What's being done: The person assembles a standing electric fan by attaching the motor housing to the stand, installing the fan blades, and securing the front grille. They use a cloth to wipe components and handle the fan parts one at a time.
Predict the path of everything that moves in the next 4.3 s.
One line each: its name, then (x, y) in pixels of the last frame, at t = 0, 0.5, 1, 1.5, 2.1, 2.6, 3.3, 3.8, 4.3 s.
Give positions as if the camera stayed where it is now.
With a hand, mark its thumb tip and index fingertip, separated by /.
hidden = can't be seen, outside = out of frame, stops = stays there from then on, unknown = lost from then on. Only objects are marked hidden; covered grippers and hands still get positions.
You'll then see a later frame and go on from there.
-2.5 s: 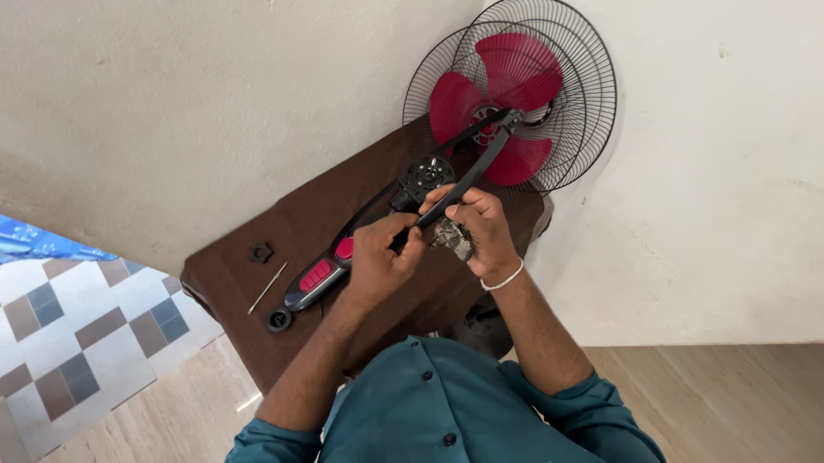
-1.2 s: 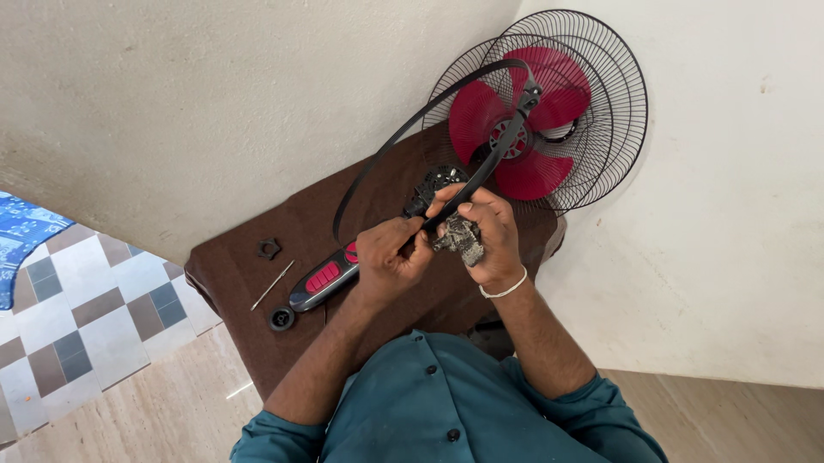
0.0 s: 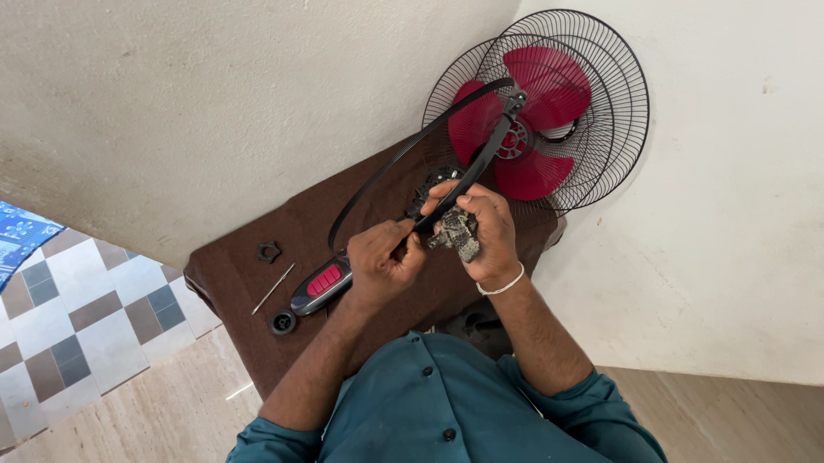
black plastic grille rim ring: (427, 170) (426, 174) (429, 175) (408, 181) (449, 147) (572, 110) (531, 136) (537, 146) (567, 201)
crumpled grey patterned cloth: (457, 234) (449, 244) (456, 220) (498, 150) (574, 181) (656, 196) (595, 196) (585, 194) (500, 200)
left hand: (416, 233)/(416, 229) (415, 234)/(414, 232) (416, 232)/(414, 222) (393, 246)/(394, 245) (423, 209)/(438, 197) (426, 211)/(427, 162) (394, 271)/(385, 239) (392, 276)/(383, 236) (392, 281)/(375, 242)
right hand: (467, 200)/(438, 193) (452, 212)/(430, 201) (467, 195)/(498, 177) (505, 128)/(518, 132) (515, 194)/(521, 175) (682, 167)/(690, 165) (606, 169)/(611, 175) (589, 179)/(620, 164) (504, 182)/(505, 184)

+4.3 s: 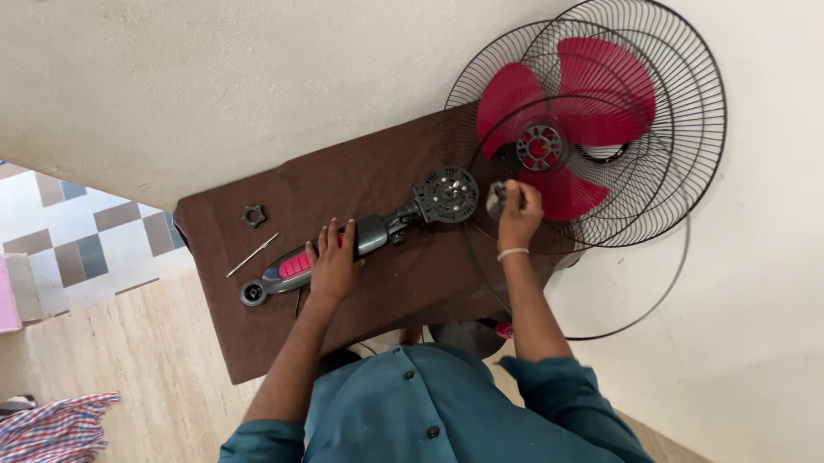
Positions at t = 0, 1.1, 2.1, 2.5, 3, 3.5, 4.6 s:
black plastic grille rim ring: (575, 216) (551, 326) (563, 235) (398, 77) (332, 75) (343, 78) (333, 80)
crumpled grey patterned cloth: (498, 198) (695, 248) (448, 232) (507, 283) (453, 227) (458, 207) (449, 211)
left hand: (361, 263)/(348, 219) (358, 263)/(344, 215) (439, 292)/(436, 304) (187, 207)/(240, 228) (201, 105)/(226, 148) (238, 101)/(243, 136) (301, 126)/(276, 113)
right hand: (507, 179)/(509, 180) (724, 241)/(761, 252) (440, 217)/(446, 206) (510, 265)/(528, 256) (449, 215)/(452, 195) (454, 192)/(458, 181) (442, 197)/(446, 188)

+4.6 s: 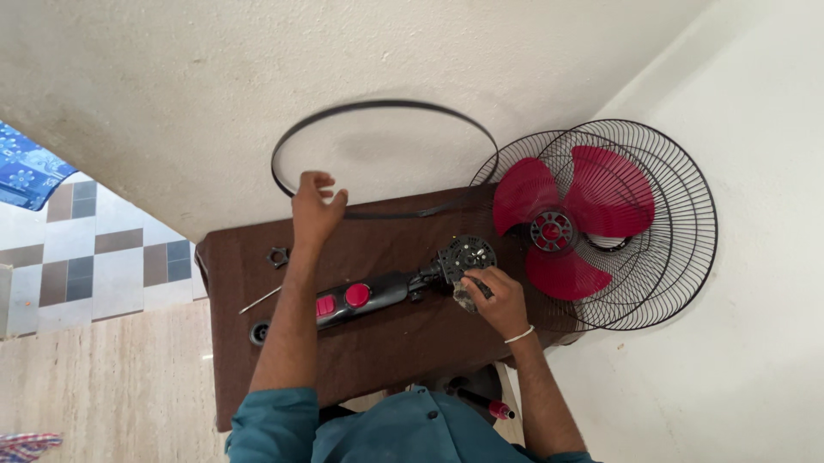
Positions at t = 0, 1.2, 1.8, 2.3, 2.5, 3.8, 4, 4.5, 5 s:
crumpled grey patterned cloth: (469, 295) (472, 300) (516, 276) (485, 241) (493, 245) (391, 266) (385, 270) (383, 262) (382, 290)
left hand: (345, 191)/(325, 176) (292, 121)/(290, 120) (346, 191)/(322, 158) (455, 271)/(441, 229) (454, 273)/(441, 231) (340, 317)/(325, 270) stops
right hand: (463, 281)/(468, 273) (470, 286)/(475, 282) (547, 269)/(525, 270) (481, 259)/(483, 242) (486, 255)/(485, 241) (381, 284)/(386, 267) (380, 286)/(377, 274) (385, 274)/(381, 268) (368, 296)/(376, 287)

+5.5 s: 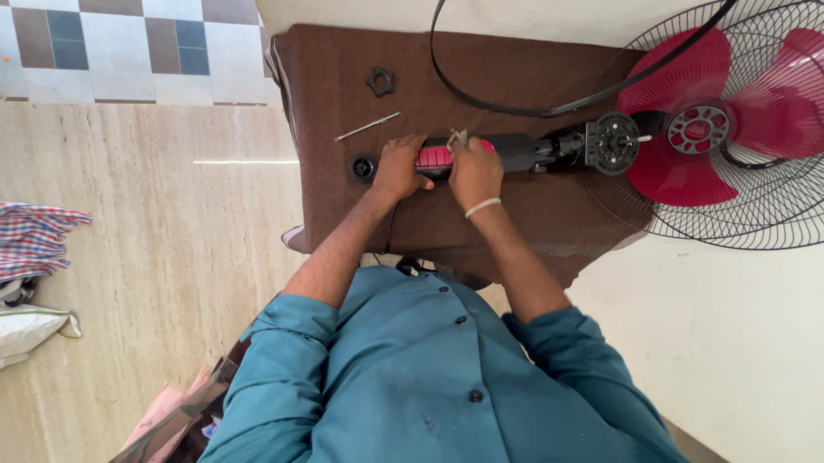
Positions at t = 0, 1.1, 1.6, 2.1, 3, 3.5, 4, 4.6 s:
crumpled grey patterned cloth: (460, 140) (471, 157) (429, 174) (463, 163) (407, 153) (494, 132) (494, 141) (504, 150)
left hand: (429, 189)/(423, 135) (426, 184)/(423, 135) (412, 178)/(423, 143) (410, 175)/(413, 144) (418, 177)/(393, 170) (407, 180)/(414, 147) (420, 186)/(426, 139) (424, 177)/(435, 131)
right hand: (457, 156)/(454, 150) (465, 172)/(466, 162) (424, 184)/(424, 174) (457, 174)/(454, 166) (410, 161)/(406, 156) (495, 139)/(493, 134) (483, 161)/(487, 144) (488, 173)/(500, 149)

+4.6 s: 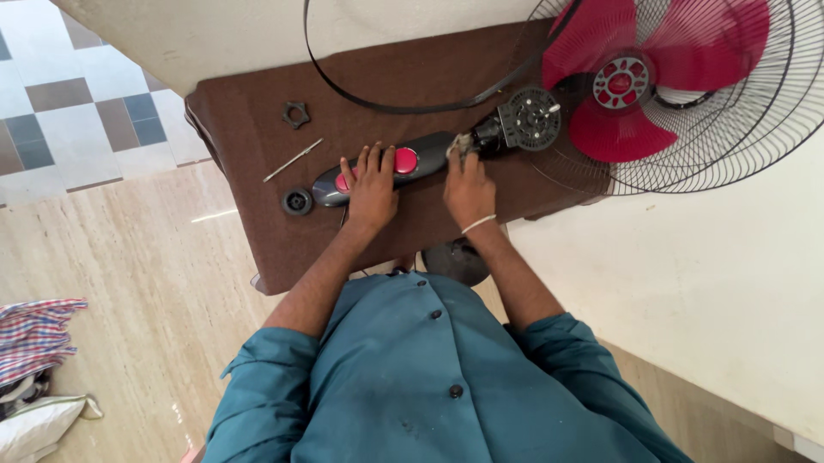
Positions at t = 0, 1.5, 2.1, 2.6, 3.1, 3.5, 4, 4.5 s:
crumpled grey patterned cloth: (461, 147) (479, 138) (463, 177) (498, 175) (508, 175) (520, 173) (522, 199) (512, 214)
fan motor housing with pink-button control column: (435, 150) (435, 150) (435, 150) (435, 150) (478, 161) (481, 157) (489, 171) (492, 169)
left hand: (392, 191)/(389, 146) (422, 187)/(426, 141) (420, 186)/(425, 137) (430, 180)/(427, 132) (468, 179)/(468, 123) (467, 160)/(466, 136) (467, 177)/(467, 158) (454, 177)/(458, 165)
right hand: (452, 173)/(456, 147) (469, 166)/(481, 132) (458, 197)/(472, 162) (514, 164)/(513, 156) (550, 145)/(534, 144) (546, 128)/(533, 125) (556, 162)/(542, 153) (540, 180)/(525, 172)

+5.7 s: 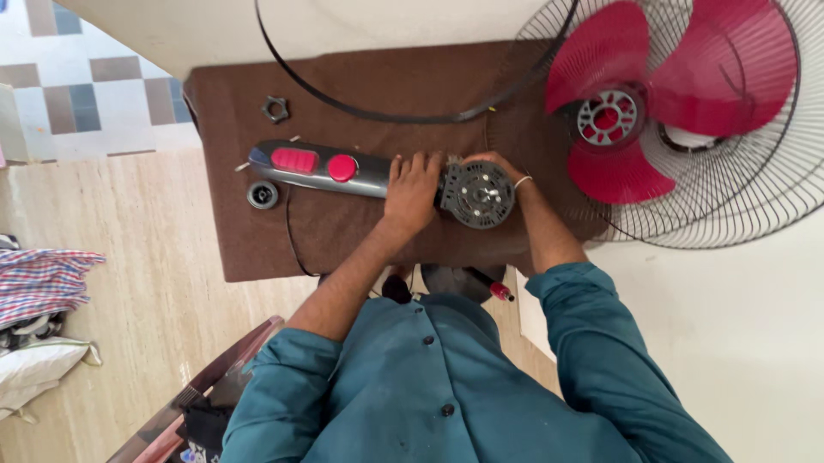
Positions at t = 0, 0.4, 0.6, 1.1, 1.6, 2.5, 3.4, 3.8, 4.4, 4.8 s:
crumpled grey patterned cloth: (458, 161) (470, 207) (478, 238) (480, 234) (516, 211) (515, 353) (530, 332) (523, 323) (524, 329) (518, 330)
fan motor housing with pink-button control column: (379, 176) (375, 181) (376, 179) (368, 178) (391, 164) (384, 142) (471, 211) stops
fan stand with round black base and pink collar: (461, 279) (461, 279) (461, 279) (461, 279) (461, 279) (461, 279) (485, 301) (478, 306) (477, 279) (464, 287)
left hand: (425, 191)/(437, 151) (421, 199)/(430, 150) (421, 193)/(424, 145) (406, 223)/(422, 178) (383, 191)/(377, 183) (351, 151)/(366, 153) (506, 316)/(512, 311) (506, 302)/(505, 299) (502, 311)/(511, 290) (506, 304)/(503, 295)
right hand: (466, 171)/(455, 170) (498, 183)/(483, 180) (493, 203)/(491, 196) (495, 208)/(495, 194) (488, 226)/(517, 177) (520, 335)/(527, 324) (526, 304)/(526, 305) (509, 300)/(511, 297) (516, 319)/(509, 303) (507, 316)/(499, 302)

